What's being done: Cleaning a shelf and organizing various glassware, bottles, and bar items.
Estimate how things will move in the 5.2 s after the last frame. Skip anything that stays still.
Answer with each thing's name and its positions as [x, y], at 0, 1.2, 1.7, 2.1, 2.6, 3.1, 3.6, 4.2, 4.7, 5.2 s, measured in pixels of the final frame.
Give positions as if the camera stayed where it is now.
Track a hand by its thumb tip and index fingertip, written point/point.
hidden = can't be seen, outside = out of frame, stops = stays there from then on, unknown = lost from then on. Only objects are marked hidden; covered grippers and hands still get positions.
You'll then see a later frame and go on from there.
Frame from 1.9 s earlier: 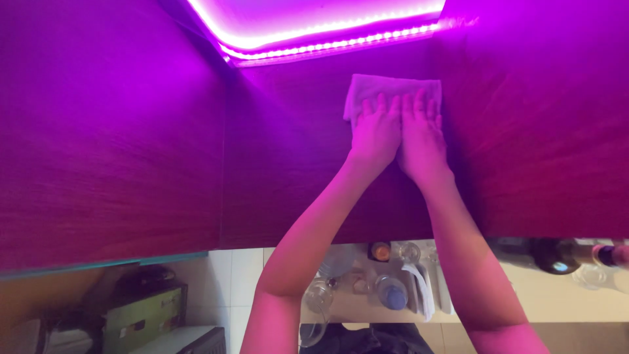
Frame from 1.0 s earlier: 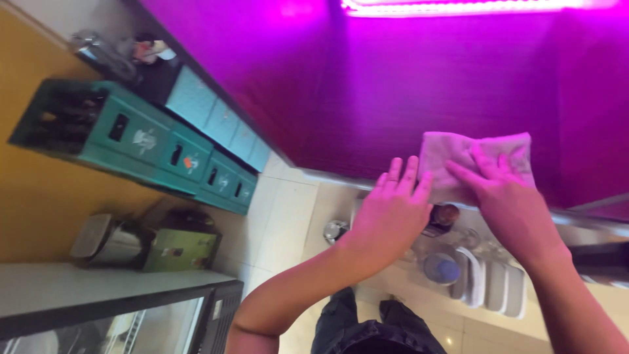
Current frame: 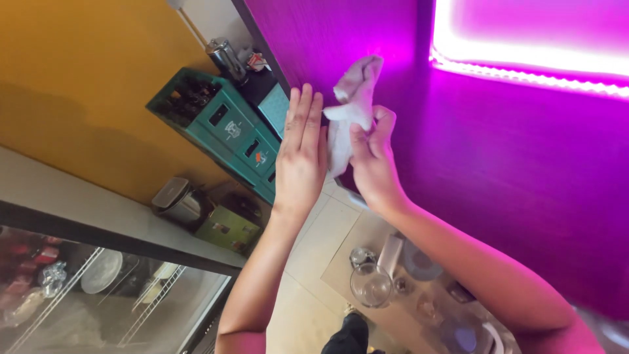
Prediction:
light cleaning cloth: [351, 113] [318, 2] [361, 107] [348, 51] [368, 96] outside [397, 87] [453, 282] outside outside
left hand: [323, 129]/[320, 97] [305, 129]/[305, 94] [354, 107]/[347, 66] [374, 90]/[369, 35] [370, 105]/[362, 55] [394, 90]/[383, 39] [405, 136]/[401, 94] [415, 232]/[441, 205] outside outside
right hand: [356, 126]/[364, 115] [323, 19]/outside [323, 143]/[341, 103] [326, 86]/[340, 54] [331, 34]/[341, 6] outside [393, 99]/[408, 76] [502, 303]/[473, 281] outside outside

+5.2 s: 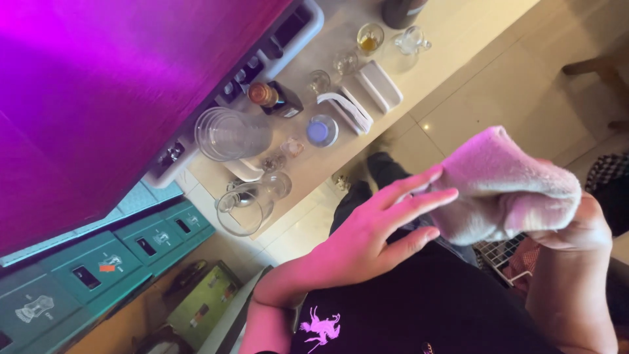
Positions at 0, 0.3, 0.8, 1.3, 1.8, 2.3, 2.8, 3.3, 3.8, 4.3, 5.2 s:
light cleaning cloth: [503, 189] [512, 128] [507, 43] [468, 41] [492, 6] stops
tall clear beer glass: hidden hidden outside outside outside outside outside outside outside outside [154, 210]
left hand: [435, 244]/[451, 200] [480, 183]/[487, 128] [529, 81]/[493, 32] [497, 97]/[462, 70] [567, 53]/[555, 15] outside outside outside [608, 126]/[565, 45] [468, 254]/[366, 225] [299, 180]/[159, 162]
right hand: [559, 206]/[518, 226] [541, 158]/[513, 132] [526, 67]/[506, 42] [475, 71]/[462, 46] [551, 35]/[545, 14] outside outside outside [537, 124]/[569, 23] [417, 240]/[390, 175] [289, 187]/[226, 116]

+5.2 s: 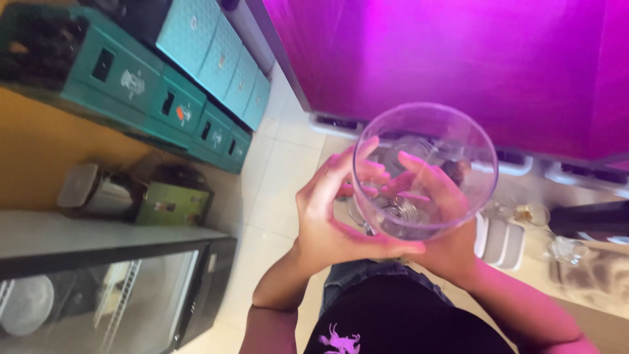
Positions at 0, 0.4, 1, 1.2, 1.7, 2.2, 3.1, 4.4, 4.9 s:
tall clear beer glass: [415, 182] [420, 86] outside outside outside outside outside stops
tall clear beer glass: [365, 214] [365, 214] [365, 214] [365, 214] [365, 214] [365, 214] [365, 214] [365, 214] [379, 260]
left hand: [416, 243]/[369, 143] [412, 146]/[376, 35] [414, 29]/outside [413, 2]/outside outside outside [382, 226]/[399, 182] [379, 296]/[367, 258] [395, 298]/[364, 233]
right hand: [381, 234]/[405, 161] [387, 151]/[419, 73] [393, 46]/outside [394, 21]/outside outside outside [413, 205]/[457, 158] [391, 317]/[414, 258] [377, 294]/[404, 245]

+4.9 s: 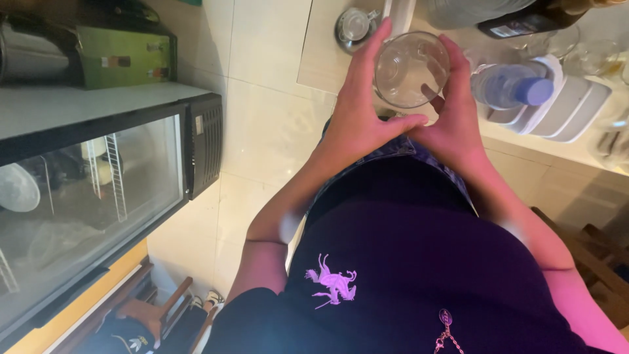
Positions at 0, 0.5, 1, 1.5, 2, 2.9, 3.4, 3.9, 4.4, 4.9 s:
tall clear beer glass: [406, 71] [412, 63] [439, 76] hidden hidden hidden hidden hidden hidden hidden
left hand: [426, 123]/[385, 22] [426, 103]/[394, 23] [437, 135]/[414, 13] unknown
right hand: [396, 124]/[444, 45] [387, 104]/[430, 38] [398, 125]/[456, 39] [463, 133]/outside unknown

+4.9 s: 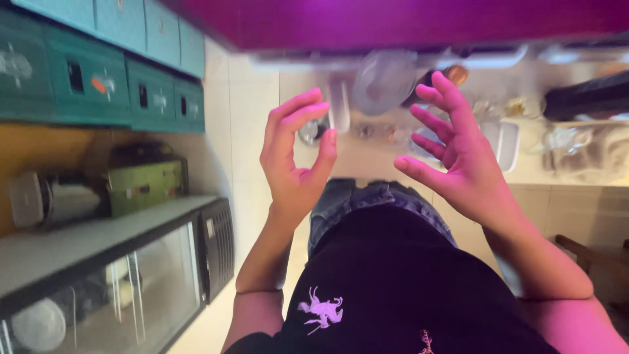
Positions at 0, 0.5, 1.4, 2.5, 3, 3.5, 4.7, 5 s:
glass cruet with dark liquid: [313, 131] [313, 131] [315, 144] outside outside outside hidden hidden
left hand: [330, 133]/[322, 109] [310, 162]/[292, 142] [325, 156]/[298, 128] [371, 5]/outside outside outside [352, 113]/[333, 85] [357, 124]/[340, 96]
right hand: [401, 168]/[440, 75] [333, 195]/[343, 141] [322, 182]/[330, 141] outside outside outside [395, 155]/[391, 121] [372, 162]/[374, 137]

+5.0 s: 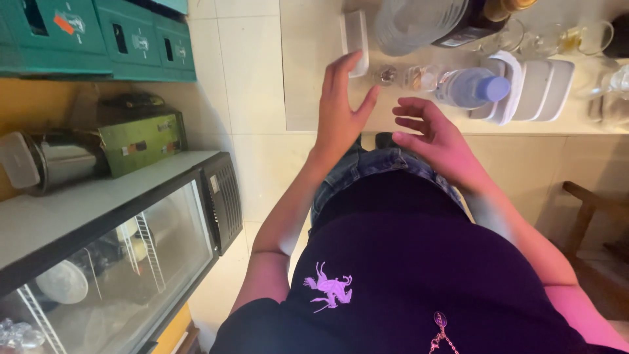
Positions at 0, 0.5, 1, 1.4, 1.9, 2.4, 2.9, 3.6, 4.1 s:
clear glass cruet: [609, 81] [609, 81] [609, 81] [609, 81] [609, 81] [599, 52] outside outside outside
left hand: [379, 87]/[359, 50] [427, 109]/[432, 76] [534, 152]/[571, 117] [597, 108]/outside [575, 82]/[612, 18] [583, 68]/[597, 32] outside outside outside
right hand: [397, 137]/[400, 103] [428, 140]/[434, 108] [584, 134]/[614, 107] outside [586, 89]/[622, 42] [555, 82]/[593, 28] [610, 101]/outside [573, 159]/[612, 90] outside

